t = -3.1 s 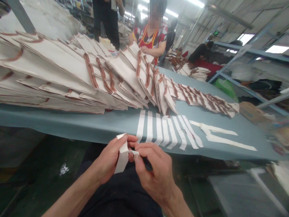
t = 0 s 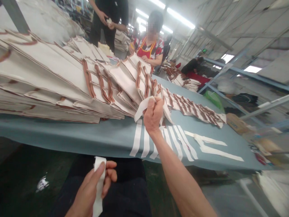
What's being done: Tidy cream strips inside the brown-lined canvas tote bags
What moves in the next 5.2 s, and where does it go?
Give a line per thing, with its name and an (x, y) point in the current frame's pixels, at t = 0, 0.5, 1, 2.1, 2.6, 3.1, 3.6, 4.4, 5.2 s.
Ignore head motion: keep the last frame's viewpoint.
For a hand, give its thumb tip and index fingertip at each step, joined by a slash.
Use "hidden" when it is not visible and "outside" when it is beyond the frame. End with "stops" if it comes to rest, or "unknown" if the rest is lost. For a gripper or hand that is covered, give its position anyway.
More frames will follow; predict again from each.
bunch of cream fabric strips: (99, 184) (109, 170) (125, 122) (131, 117) (130, 117) (130, 116) (130, 116) (129, 114) (132, 122)
cream fabric strip: (143, 107) (132, 132) (130, 138) (127, 137) (128, 138) (128, 137) (131, 136) (131, 135) (131, 138)
left hand: (109, 161)/(115, 167) (123, 140)/(125, 150) (133, 126)/(127, 130) (133, 122)/(131, 118) (135, 124)/(133, 121) (132, 119)/(130, 116) (133, 119)/(130, 116) (132, 117)/(129, 119) (132, 128)/(128, 128)
right hand: (151, 101)/(147, 104) (128, 142)/(125, 143) (126, 146)/(125, 145) (141, 129)/(138, 128) (138, 130)/(137, 130) (137, 130)/(137, 128) stops

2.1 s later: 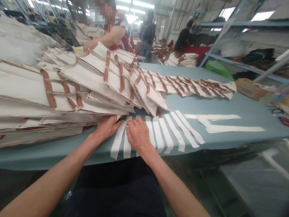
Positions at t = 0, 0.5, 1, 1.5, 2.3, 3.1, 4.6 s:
bunch of cream fabric strips: (118, 118) (118, 117) (118, 117) (118, 117) (114, 115) (118, 123) (65, 194)
cream fabric strip: (118, 140) (120, 140) (120, 138) (121, 138) (122, 136) (122, 140) (121, 133)
left hand: (121, 122)/(119, 118) (124, 123)/(122, 121) (120, 119)/(118, 116) (121, 119)/(118, 117) (117, 117)/(116, 120) (120, 129)/(116, 130) (72, 162)/(78, 153)
right hand: (128, 128)/(125, 127) (127, 130)/(127, 129) (126, 130)/(127, 127) (124, 131)/(124, 127) (124, 131)/(124, 128) (124, 131)/(124, 127) outside/(65, 216)

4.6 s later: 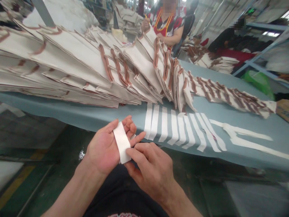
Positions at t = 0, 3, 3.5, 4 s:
bunch of cream fabric strips: (122, 142) hidden hidden (146, 134)
cream fabric strip: hidden (191, 29) (173, 69) (174, 67)
right hand: (128, 154)/(128, 154) outside (176, 77)/(174, 82) (186, 116)/(185, 109)

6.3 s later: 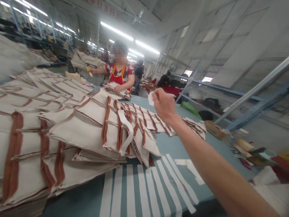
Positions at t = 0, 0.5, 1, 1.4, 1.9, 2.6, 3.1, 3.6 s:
cream fabric strip: (151, 99) (141, 133) stops
right hand: (155, 94)/(153, 97) (142, 143)/(140, 145) (152, 200)/(150, 190) outside unknown

